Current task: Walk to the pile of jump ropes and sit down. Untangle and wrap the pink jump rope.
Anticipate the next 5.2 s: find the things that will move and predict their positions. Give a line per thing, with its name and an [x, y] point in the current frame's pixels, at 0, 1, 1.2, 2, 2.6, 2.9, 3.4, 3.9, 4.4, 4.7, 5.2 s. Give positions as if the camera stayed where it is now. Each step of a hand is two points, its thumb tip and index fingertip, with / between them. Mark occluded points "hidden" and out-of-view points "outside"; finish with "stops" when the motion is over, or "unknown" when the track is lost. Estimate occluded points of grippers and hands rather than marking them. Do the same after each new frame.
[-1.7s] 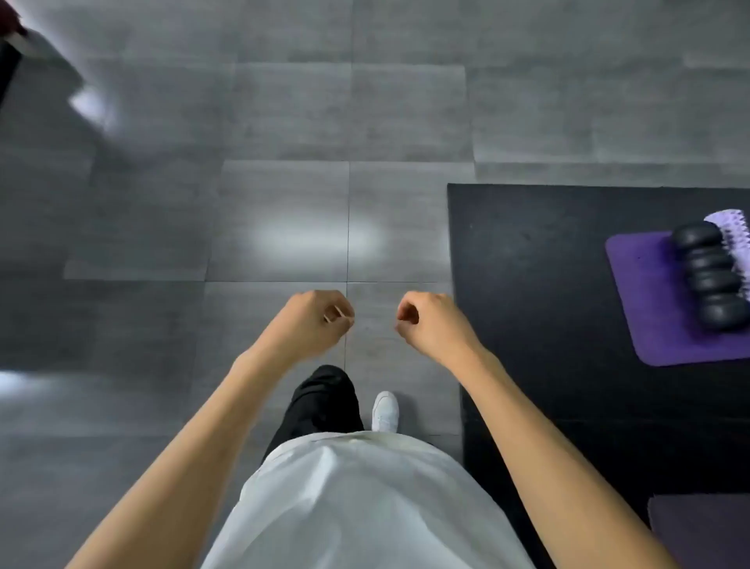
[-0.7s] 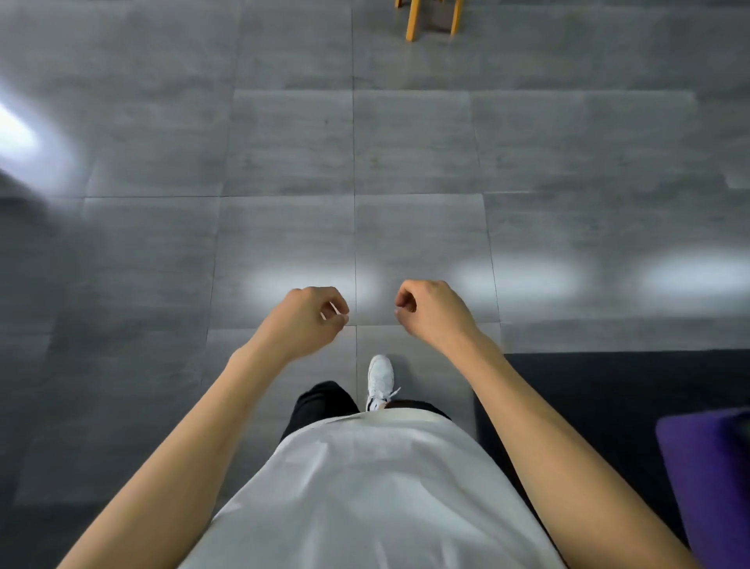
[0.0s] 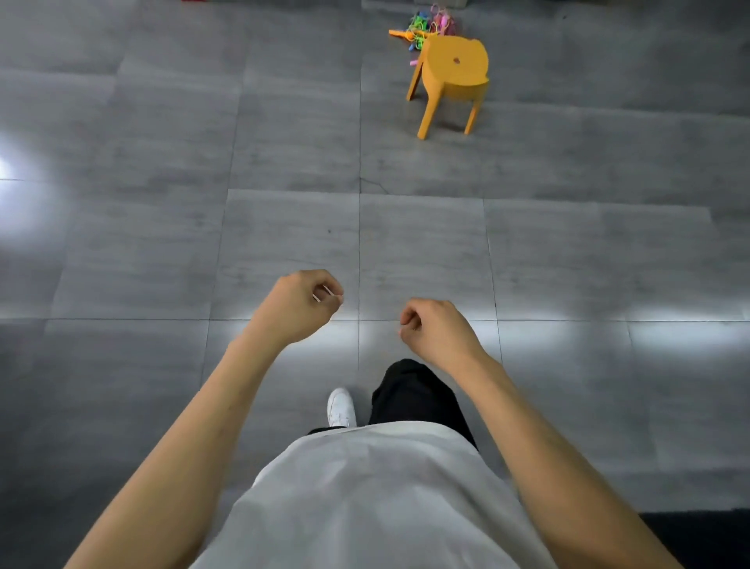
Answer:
left hand: [340, 289]/[344, 291] outside outside outside outside outside outside outside [425, 16]/[429, 16] [429, 41]/[430, 44] [427, 56]/[425, 57]
right hand: [407, 321]/[401, 318] outside outside outside outside outside outside outside [461, 8]/[460, 9] [457, 23]/[456, 23] [455, 37]/[455, 36]

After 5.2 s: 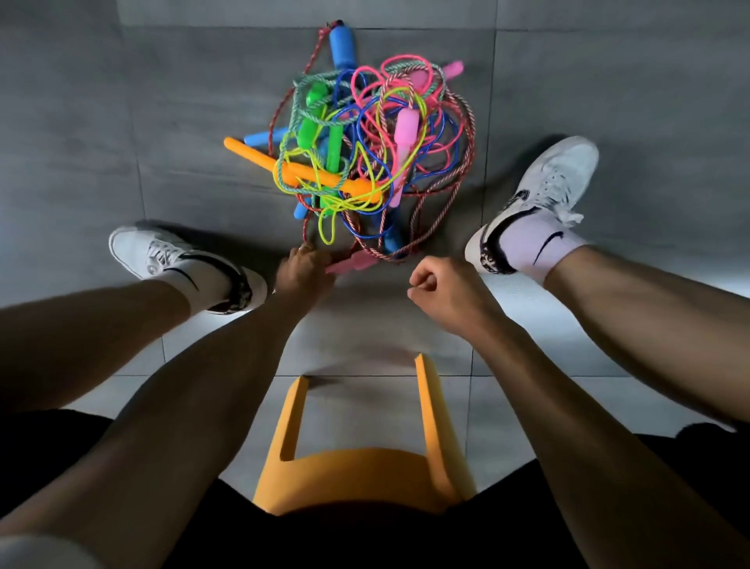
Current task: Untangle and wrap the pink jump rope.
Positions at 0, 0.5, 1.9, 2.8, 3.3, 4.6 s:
pink-handled jump rope with striped cord: [355, 262] [336, 244] outside hidden outside outside
left hand: [333, 276]/[331, 268] [284, 265]/[311, 227] outside unknown
right hand: [411, 290]/[413, 286] [384, 268]/[384, 244] outside outside/[314, 5] outside [376, 39]/[361, 107]

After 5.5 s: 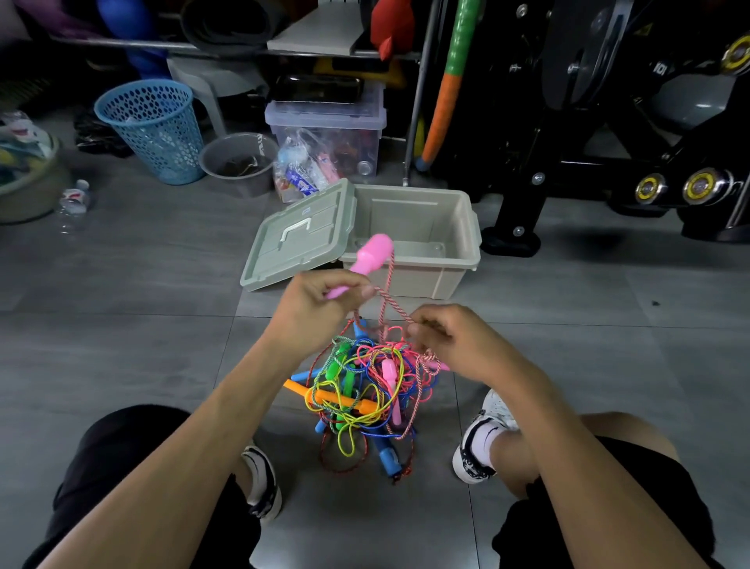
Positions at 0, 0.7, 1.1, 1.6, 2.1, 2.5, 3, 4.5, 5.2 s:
pink-handled jump rope with striped cord: [370, 257] [373, 278] [347, 240] [375, 291] [341, 273] [385, 300] [321, 252] [393, 295] [377, 301]
left hand: [369, 291]/[376, 287] [382, 321]/[387, 310] [353, 279]/[359, 293] [383, 329]/[385, 321] [342, 307]/[348, 317] [390, 334]/[391, 335] [324, 283]/[335, 286] [392, 336]/[389, 335] [380, 343]/[382, 332]
right hand: [406, 324]/[408, 341] [408, 316]/[398, 326] [422, 337]/[416, 350] [402, 322]/[394, 337] [421, 321]/[415, 338] [405, 323]/[403, 341] [419, 326]/[415, 345] [405, 324]/[400, 339] [400, 328]/[403, 346]

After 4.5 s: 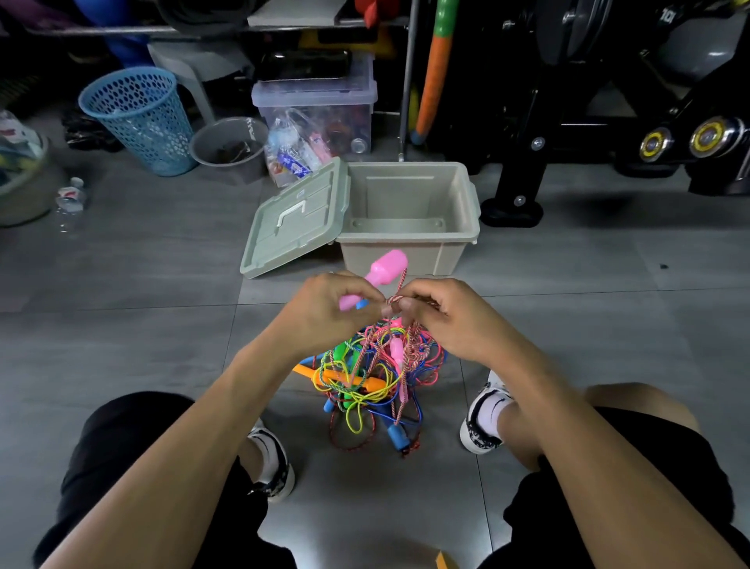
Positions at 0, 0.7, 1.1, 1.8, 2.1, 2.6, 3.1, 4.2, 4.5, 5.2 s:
pink-handled jump rope with striped cord: [384, 270] [369, 278] [361, 235] [384, 277] [354, 253] [373, 271] [353, 255] [362, 285] [334, 290] [334, 243]
left hand: [386, 311]/[382, 311] [375, 319]/[376, 308] [364, 269]/[368, 272] [385, 314]/[386, 306] [358, 282]/[359, 292] [366, 301]/[370, 307] [349, 285]/[354, 289] [345, 306]/[355, 320] [324, 309]/[337, 320] [341, 271]/[347, 279]
right hand: [398, 299]/[394, 314] [394, 303]/[397, 321] [409, 298]/[406, 315] [399, 309]/[398, 324] [401, 309]/[415, 322] [413, 310]/[401, 302] [388, 307]/[387, 319] [390, 316]/[386, 334] [413, 305]/[412, 326] [414, 307]/[412, 328]

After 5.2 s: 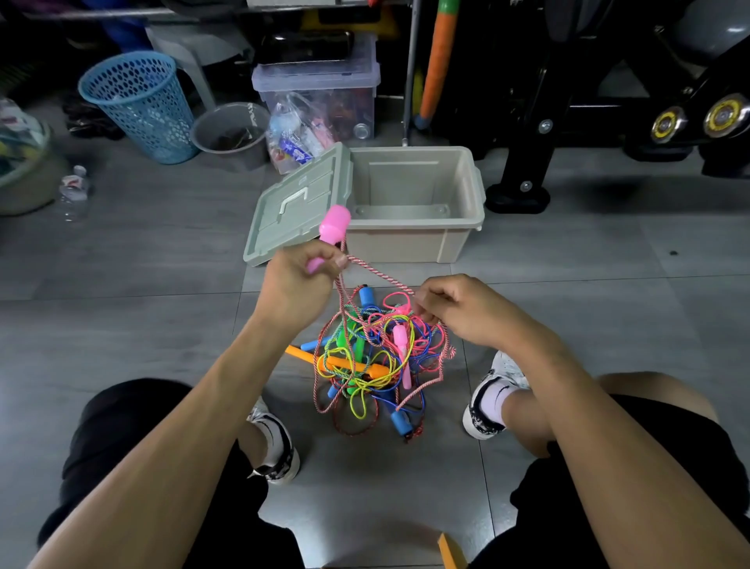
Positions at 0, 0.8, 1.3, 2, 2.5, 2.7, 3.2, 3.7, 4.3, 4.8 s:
pink-handled jump rope with striped cord: [333, 228] [357, 258] [308, 238] [317, 228] [361, 226] [303, 196] [293, 243] [363, 247] [311, 235] [382, 265]
left hand: [340, 256]/[346, 263] [351, 290]/[355, 294] [316, 266]/[321, 271] [327, 258]/[332, 261] [364, 265]/[368, 267] [319, 229]/[323, 236] [294, 265]/[315, 268] [349, 281]/[354, 291] [306, 256]/[316, 273] [381, 298]/[384, 293]
right hand: [414, 292]/[413, 313] [392, 293]/[381, 288] [404, 282]/[398, 305] [408, 284]/[401, 301] [400, 287]/[394, 305] [413, 294]/[410, 317] [436, 262]/[432, 264] [382, 298]/[371, 287] [403, 284]/[399, 304] [393, 289]/[387, 306]

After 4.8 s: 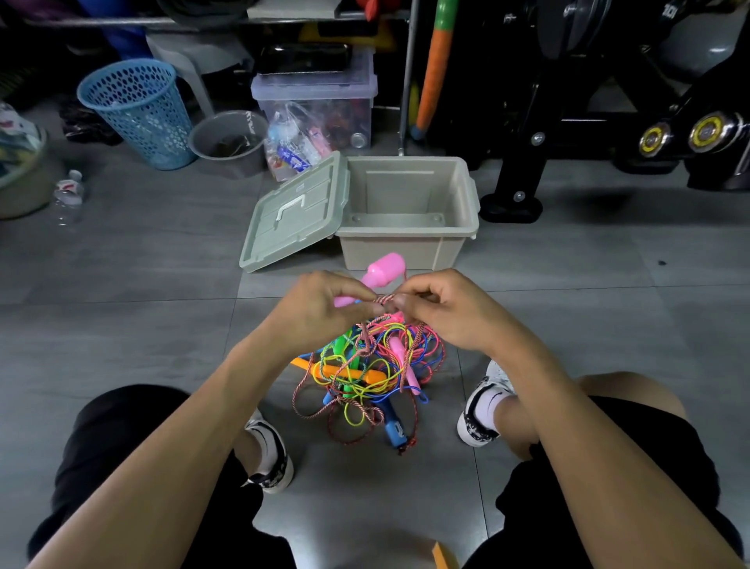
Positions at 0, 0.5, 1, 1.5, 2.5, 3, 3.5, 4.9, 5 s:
pink-handled jump rope with striped cord: [382, 272] [336, 285] [364, 231] [328, 291] [337, 273] [317, 237] [373, 255] [394, 286] [395, 288]
left hand: [381, 304]/[385, 300] [336, 310]/[340, 312] [357, 261]/[363, 256] [337, 318]/[338, 314] [348, 311]/[350, 299] [326, 274]/[332, 277] [371, 293]/[375, 295] [386, 288]/[398, 276] [390, 288]/[400, 278]
right hand: [393, 296]/[387, 313] [419, 266]/[413, 288] [401, 289]/[399, 312] [409, 272]/[399, 293] [403, 271]/[391, 283] [414, 285]/[406, 301] [392, 301]/[399, 311] [413, 260]/[421, 245] [412, 257]/[411, 252]

